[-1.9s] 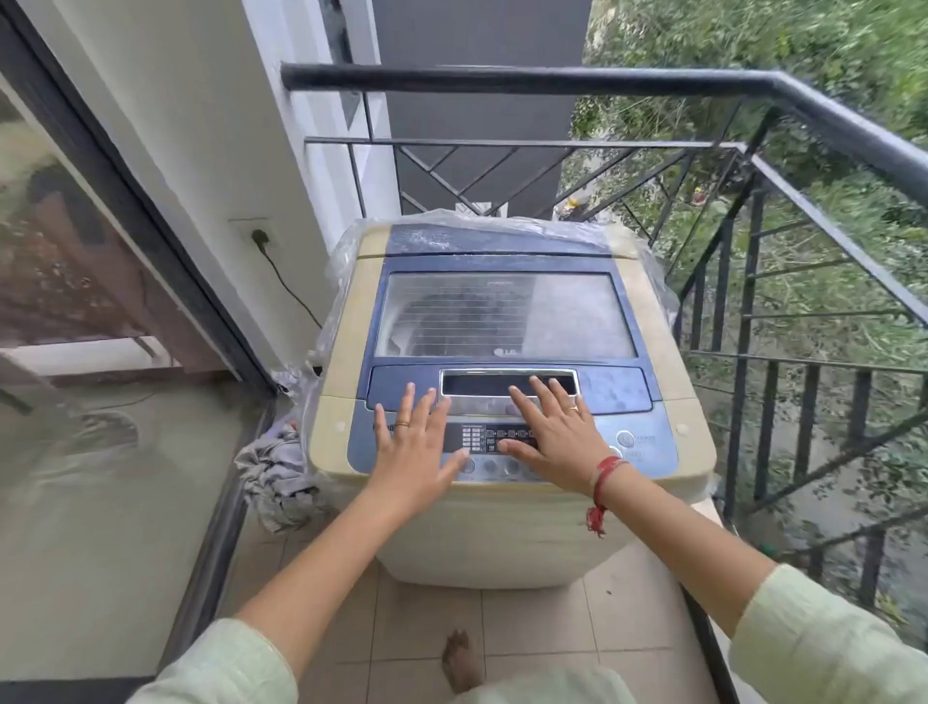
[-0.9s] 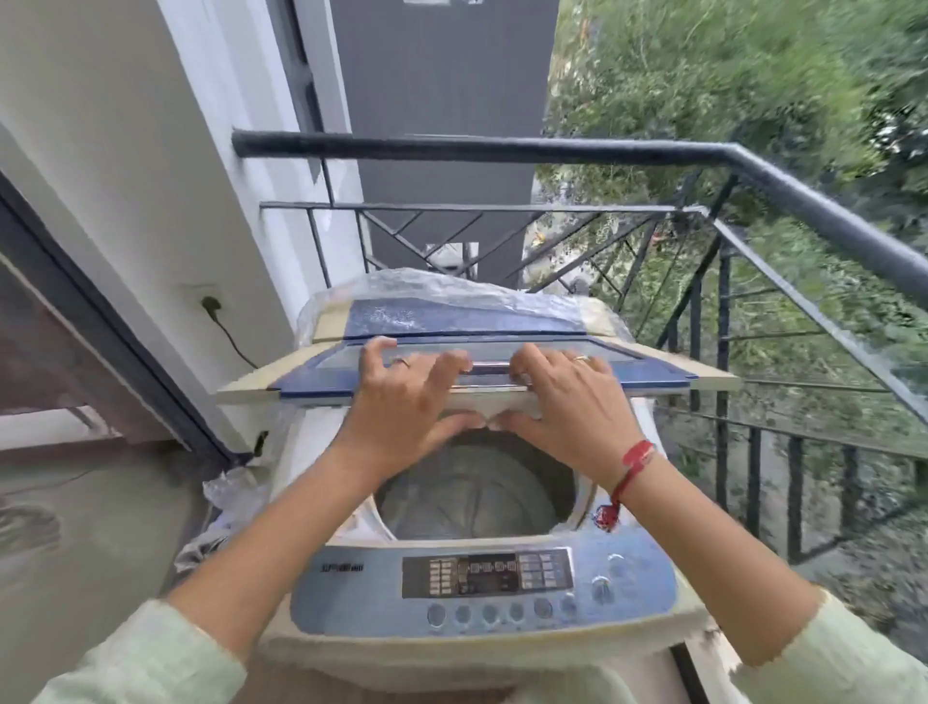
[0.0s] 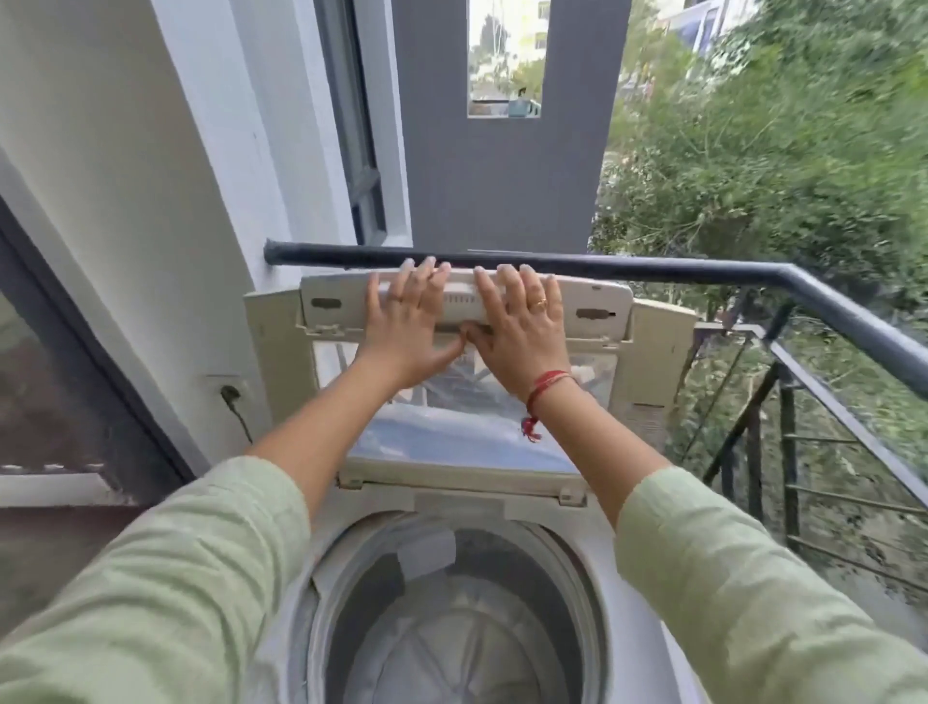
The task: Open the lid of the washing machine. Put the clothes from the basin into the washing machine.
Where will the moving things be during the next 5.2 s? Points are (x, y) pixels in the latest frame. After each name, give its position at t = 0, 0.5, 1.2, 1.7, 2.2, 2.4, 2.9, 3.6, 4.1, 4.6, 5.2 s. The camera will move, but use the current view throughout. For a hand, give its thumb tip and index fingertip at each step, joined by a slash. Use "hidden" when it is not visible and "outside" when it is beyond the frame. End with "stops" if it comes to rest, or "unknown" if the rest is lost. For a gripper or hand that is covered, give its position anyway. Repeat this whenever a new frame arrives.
washing machine lid with window: (467, 380) (465, 386) (589, 387) stops
grey and white sheet: outside outside outside outside outside outside outside (168, 674) (126, 642) (115, 664) (51, 623)
left hand: (466, 331)/(442, 265) (469, 335)/(450, 268) (417, 436)/(387, 359) (167, 648)/(128, 575) outside outside outside/(66, 694) outside/(125, 682) (120, 663)/(150, 617) outside/(43, 645) outside/(44, 610)
right hand: (472, 325)/(487, 275) (473, 326)/(484, 272) (458, 417)/(475, 354) (273, 609)/(302, 537) outside outside outside/(156, 691) (166, 688)/(166, 672) (140, 625)/(142, 597) (132, 699)/(155, 646) (105, 568)/(94, 556)

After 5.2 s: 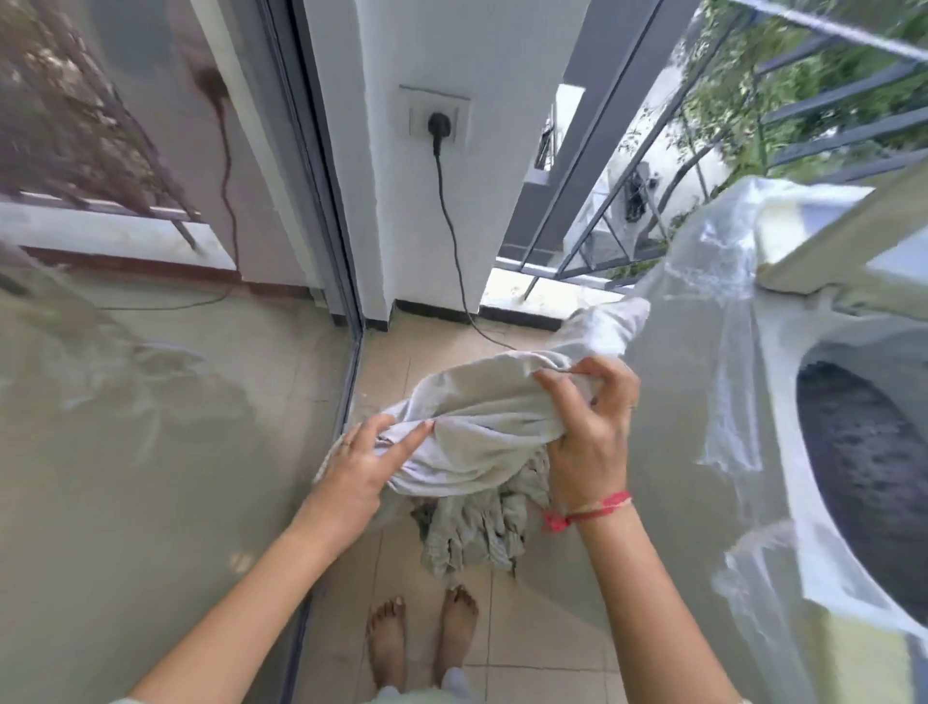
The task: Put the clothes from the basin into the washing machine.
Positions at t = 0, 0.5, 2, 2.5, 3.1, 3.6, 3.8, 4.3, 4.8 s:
grey and white sheet: (478, 435) outside (653, 450) outside (857, 417) (628, 392) (664, 389) outside (798, 423)
left hand: (358, 482)/(432, 413) outside (594, 477)/(572, 392) outside (687, 432)/(684, 303) (565, 488)/(553, 365) (608, 441)/(600, 336) outside outside

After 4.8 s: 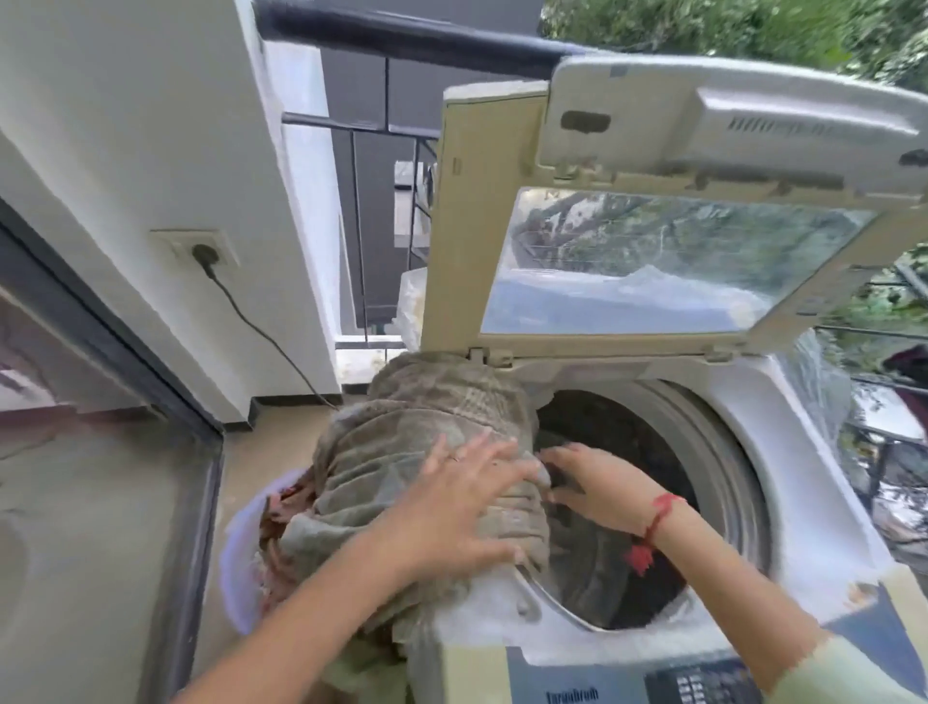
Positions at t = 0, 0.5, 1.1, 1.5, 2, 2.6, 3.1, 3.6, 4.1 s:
grey and white sheet: (428, 479) (412, 502) (489, 509) (443, 494) (441, 533) (470, 481) (491, 515) (491, 523) (604, 515)
left hand: (501, 548)/(510, 443) (399, 537)/(373, 453) (489, 459)/(530, 410) (574, 528)/(565, 484) (398, 455)/(327, 387) (410, 634)/(389, 471) (489, 617)/(498, 527) (464, 607)/(461, 526) (569, 520)/(566, 447)
right hand: (535, 485)/(525, 442) (396, 497)/(384, 452) (672, 433)/(616, 413) (634, 523)/(596, 492) (422, 460)/(427, 352) (625, 413)/(602, 387) (566, 443)/(562, 390) (517, 471)/(491, 461) (637, 538)/(598, 501)

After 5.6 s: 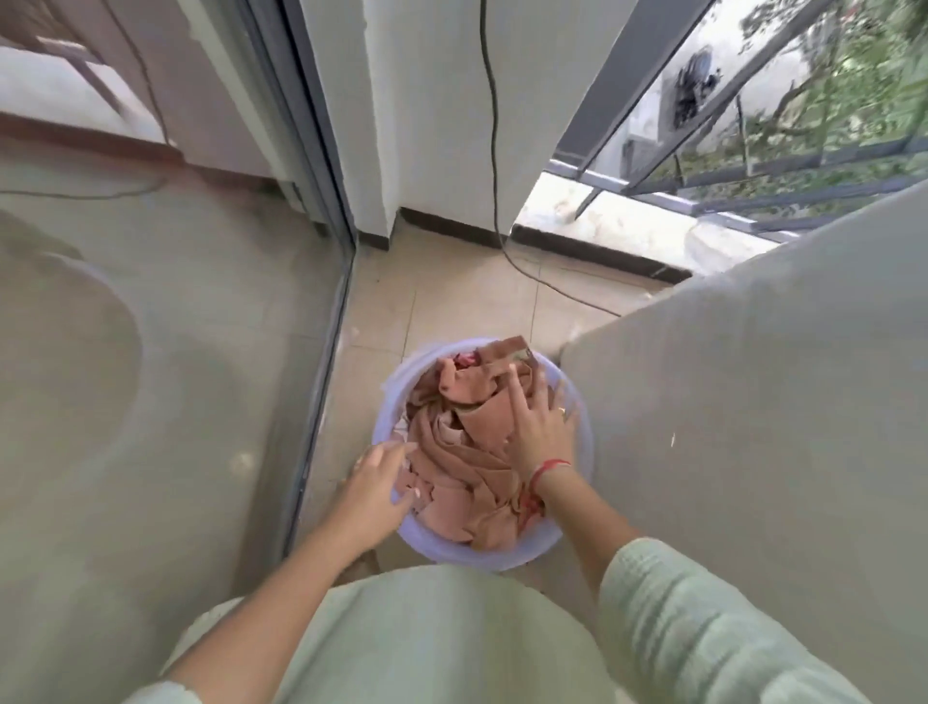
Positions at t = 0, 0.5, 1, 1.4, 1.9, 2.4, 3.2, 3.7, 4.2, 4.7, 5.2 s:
orange-brown cloth: (471, 450) (474, 448) (613, 532) hidden hidden hidden outside outside hidden outside outside
left hand: (415, 486)/(411, 446) (418, 481)/(413, 450) (554, 582)/(529, 384) outside unknown
right hand: (498, 426)/(512, 359) (514, 386)/(505, 370) (865, 475)/(840, 430) unknown

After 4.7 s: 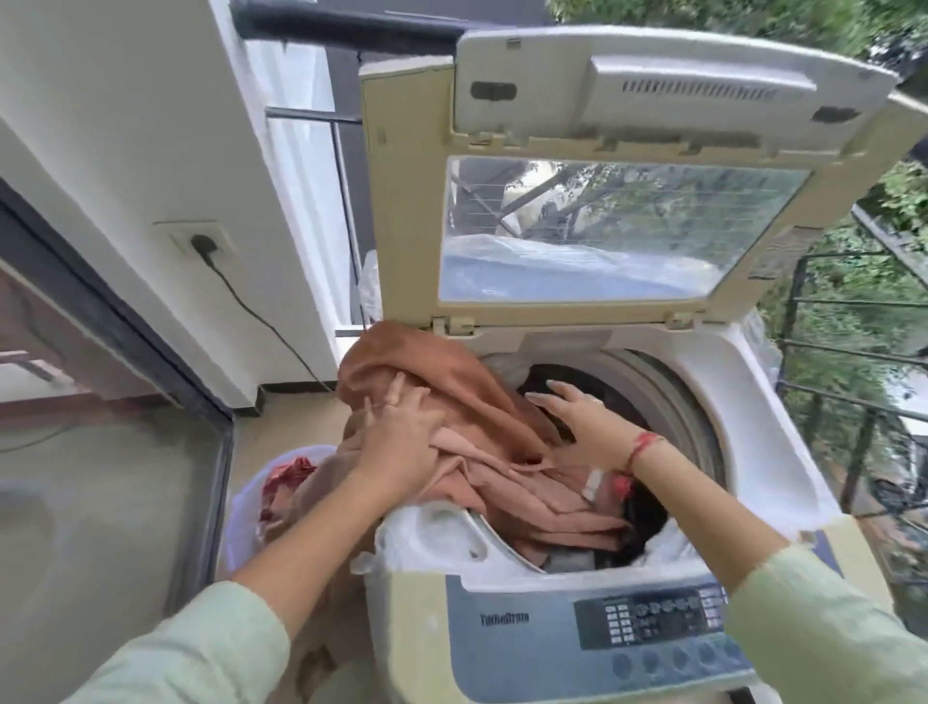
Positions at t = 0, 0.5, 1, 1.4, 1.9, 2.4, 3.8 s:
orange-brown cloth: (457, 443) (387, 481) (375, 470) (449, 406) (521, 427) (426, 454) (527, 462)
left hand: (460, 452)/(448, 417) (317, 554)/(289, 446) (324, 576)/(287, 473) (326, 457)/(347, 417) (503, 455)/(511, 418) (323, 550)/(302, 426) (516, 437)/(522, 388)
right hand: (545, 462)/(526, 394) (345, 466)/(326, 354) (319, 496)/(294, 490) (511, 367)/(451, 337) (646, 481)/(615, 426) (360, 476)/(352, 376) (549, 464)/(536, 388)

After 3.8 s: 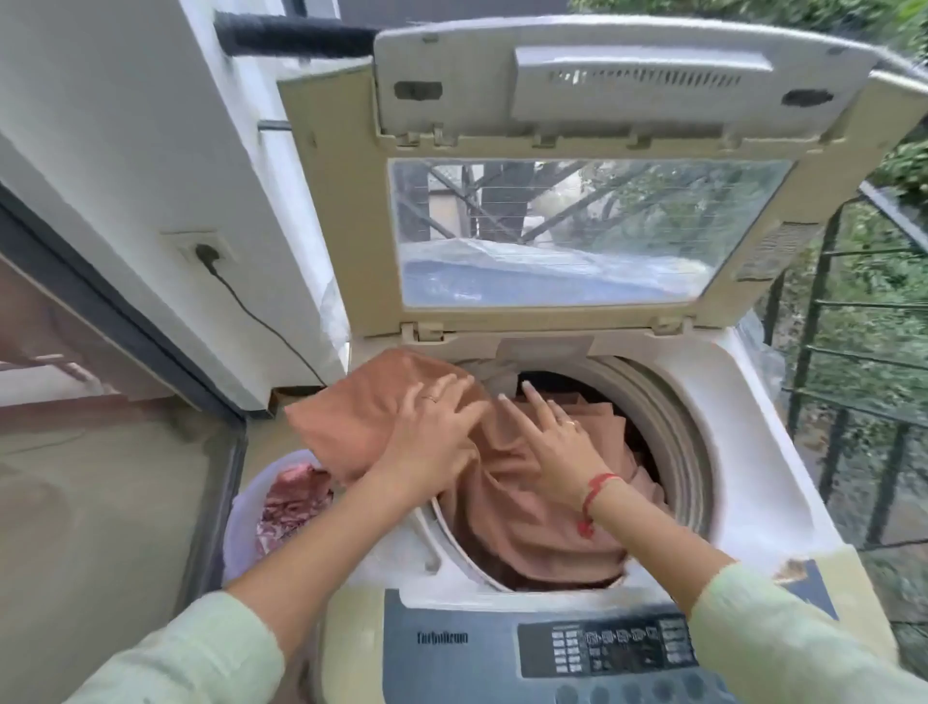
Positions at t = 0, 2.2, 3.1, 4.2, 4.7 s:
orange-brown cloth: (493, 472) (545, 504) (534, 501) stops
pink leaf-patterned cloth: (293, 508) (293, 508) (293, 508) (297, 531) (237, 515)
left hand: (475, 446)/(484, 395) (535, 485)/(530, 452) (102, 573)/(112, 515) (265, 592)/(263, 567) (200, 545)/(204, 517)
right hand: (518, 475)/(505, 395) (556, 465)/(545, 432) (149, 535)/(161, 494) (327, 526)/(325, 527) (276, 518)/(267, 511)

